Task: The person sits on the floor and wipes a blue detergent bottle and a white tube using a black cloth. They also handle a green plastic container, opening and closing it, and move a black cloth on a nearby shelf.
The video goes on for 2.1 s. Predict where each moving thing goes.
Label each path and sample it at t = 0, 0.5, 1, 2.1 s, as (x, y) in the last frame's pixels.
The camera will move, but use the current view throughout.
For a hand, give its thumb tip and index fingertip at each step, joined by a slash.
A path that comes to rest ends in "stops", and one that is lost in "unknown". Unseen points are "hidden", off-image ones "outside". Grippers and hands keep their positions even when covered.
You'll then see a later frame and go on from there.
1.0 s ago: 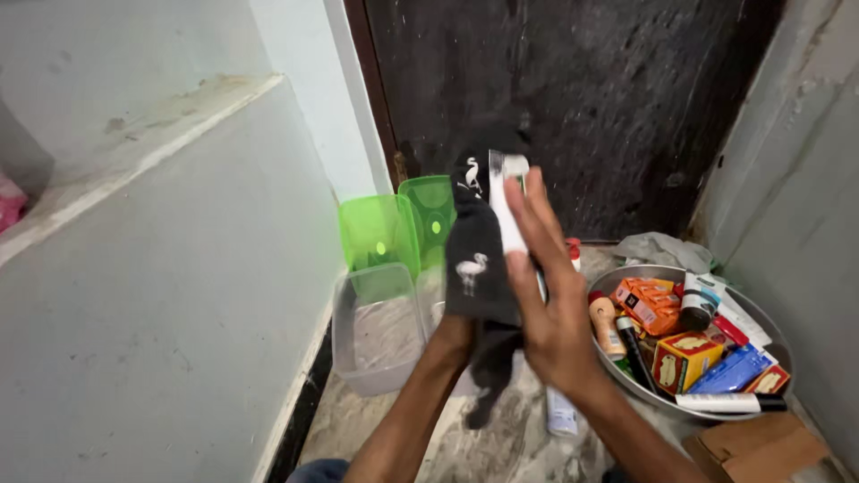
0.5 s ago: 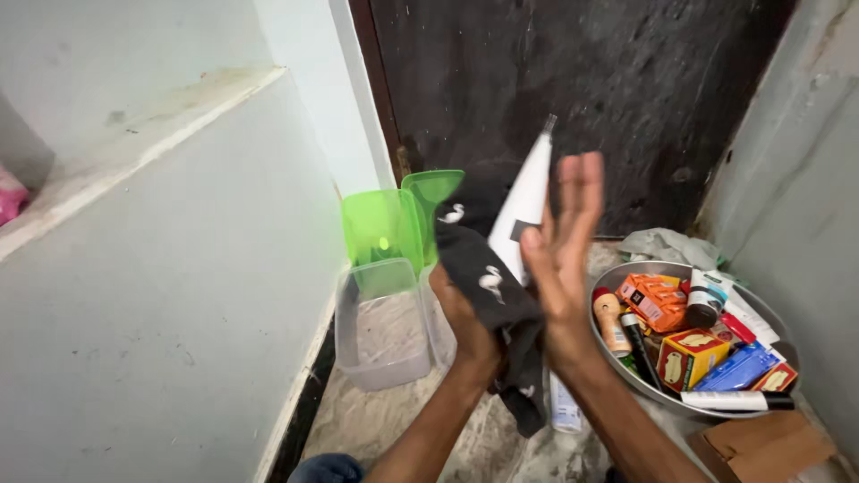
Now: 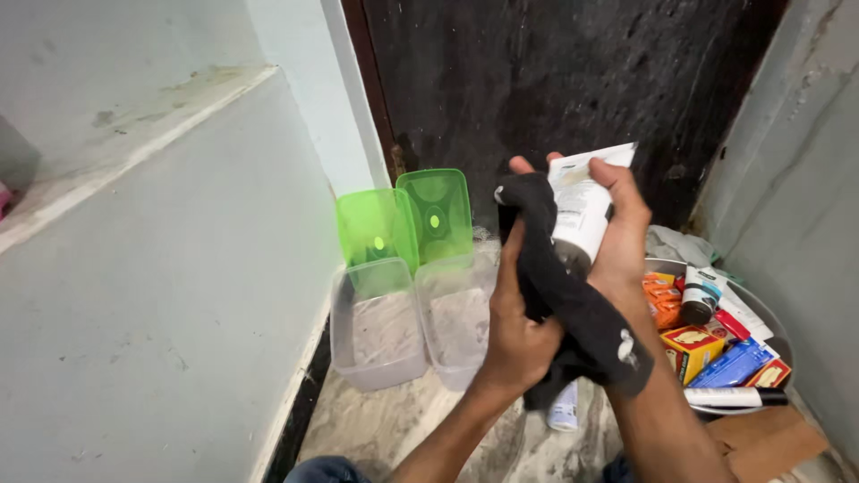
black cloth with white flamingo print: (564, 293) (515, 281) (516, 308) (482, 281)
white tube with black cap: (582, 209) (578, 240) (567, 250) (526, 275)
left hand: (568, 292)/(525, 229) (503, 268)/(511, 258) (496, 266)/(502, 249) (464, 239)/(473, 231)
right hand: (599, 163)/(556, 156) (591, 197)/(551, 192) (571, 221)/(540, 214) (540, 308)/(546, 274)

